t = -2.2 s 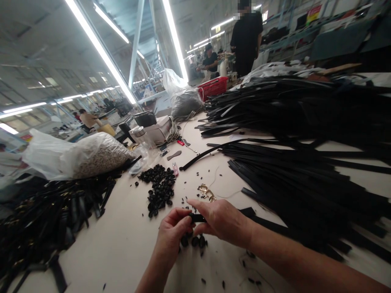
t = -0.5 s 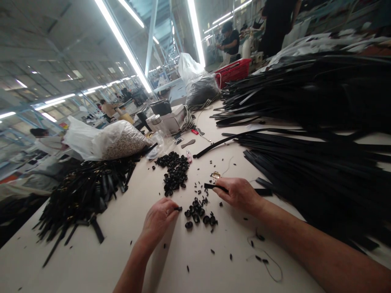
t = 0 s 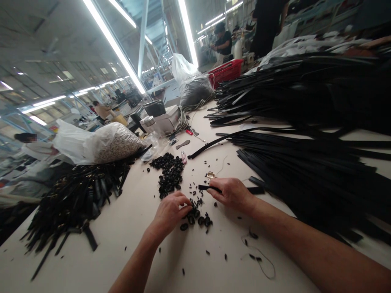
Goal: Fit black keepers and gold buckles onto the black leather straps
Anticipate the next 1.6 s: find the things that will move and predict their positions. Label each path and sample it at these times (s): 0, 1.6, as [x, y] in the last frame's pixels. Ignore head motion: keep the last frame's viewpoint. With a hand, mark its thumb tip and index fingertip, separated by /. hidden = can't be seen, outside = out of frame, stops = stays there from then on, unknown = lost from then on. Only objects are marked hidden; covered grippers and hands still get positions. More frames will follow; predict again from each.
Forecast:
black leather strap: [231, 189] [214, 176]
left hand: [189, 206]/[191, 209] [201, 173]/[199, 175]
right hand: [209, 190]/[213, 192] [213, 178]/[215, 184]

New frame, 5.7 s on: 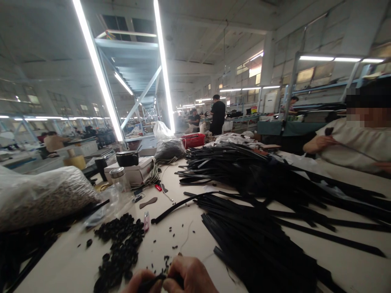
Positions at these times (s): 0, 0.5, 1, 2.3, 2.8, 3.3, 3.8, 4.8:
black leather strap: [153, 282] [152, 292] outside [168, 256] [171, 238] [167, 231] [166, 232] [159, 251]
gold buckle: hidden hidden outside [156, 279] [165, 272] hidden hidden hidden
black keeper loop: hidden hidden hidden hidden hidden hidden [128, 276] [158, 273]
right hand: [169, 285]/[169, 283] outside/[168, 291] [168, 290]/outside [164, 287]/[173, 284] [164, 273]/[159, 273] [172, 257]/[171, 271] [173, 257]/[177, 272] [163, 278]/[162, 289]

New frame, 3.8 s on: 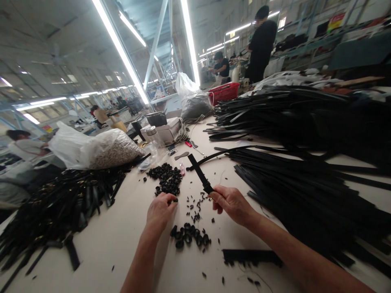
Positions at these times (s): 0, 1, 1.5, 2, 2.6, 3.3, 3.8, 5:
black leather strap: [202, 176] [196, 189] [194, 187] [194, 190] [195, 192] [196, 193] [187, 198] [192, 199]
black keeper loop: [175, 200] [198, 201] [199, 201] [203, 203] [204, 205] [207, 206] [202, 207] hidden
left hand: [175, 203]/[177, 202] [196, 200]/[193, 197] [197, 202]/[194, 195] [202, 206]/[200, 201] [203, 208]/[203, 204] [205, 209]/[205, 207] [198, 202]/[198, 197] [202, 204]/[206, 202]
right hand: [210, 193]/[214, 203] [202, 205]/[202, 211] [205, 204]/[207, 212] [207, 206]/[210, 214] [206, 207]/[209, 213] [208, 215]/[207, 215] [207, 214]/[204, 219] [201, 211]/[196, 211]

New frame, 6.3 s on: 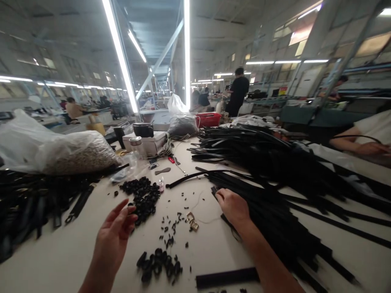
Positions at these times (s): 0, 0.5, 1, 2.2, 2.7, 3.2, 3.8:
black leather strap: [227, 278] [222, 278] [201, 245] [187, 238] [190, 228] [186, 244] [189, 237]
black keeper loop: hidden hidden hidden hidden [168, 258] [168, 246] [170, 243]
left hand: [124, 212]/[123, 203] [155, 230]/[155, 223] [171, 244]/[173, 231] [173, 240]/[175, 232] [164, 249]/[165, 263] [168, 236]/[169, 233] [169, 236]/[169, 222]
right hand: [216, 196]/[215, 199] [221, 276]/[222, 266] [207, 247]/[203, 248] [183, 240]/[183, 242] [188, 233]/[188, 232] [183, 237]/[192, 250] [180, 245]/[180, 237]

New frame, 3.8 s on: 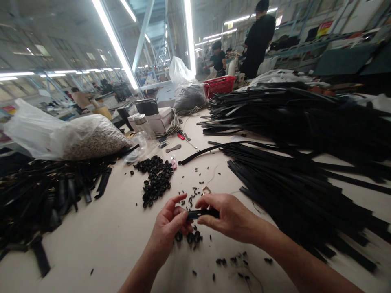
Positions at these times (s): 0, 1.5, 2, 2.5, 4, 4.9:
black leather strap: [209, 213] [219, 212] [225, 201] [223, 198] [223, 205] [220, 210]
black keeper loop: hidden hidden hidden [168, 185] [195, 204] [194, 208]
left hand: [187, 210]/[185, 197] [191, 213]/[190, 217] [169, 199]/[169, 196] [165, 188]/[166, 190] [193, 205]/[191, 201] [194, 209]/[192, 213]
right hand: [199, 218]/[198, 211] [198, 212]/[194, 208] [206, 199]/[206, 201] [207, 195]/[207, 196] [199, 203]/[199, 206] [194, 213]/[195, 207]

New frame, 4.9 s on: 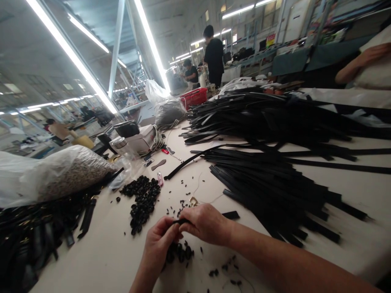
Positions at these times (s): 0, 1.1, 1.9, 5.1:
black leather strap: [206, 218] [209, 187] [182, 226] hidden
gold buckle: [194, 201] [198, 208] [174, 217] hidden
left hand: [179, 224]/[179, 228] [194, 205]/[194, 203] [168, 215]/[169, 214] unknown
right hand: [180, 227]/[182, 221] [198, 185]/[199, 188] [179, 227]/[184, 232] [184, 234]/[186, 235]

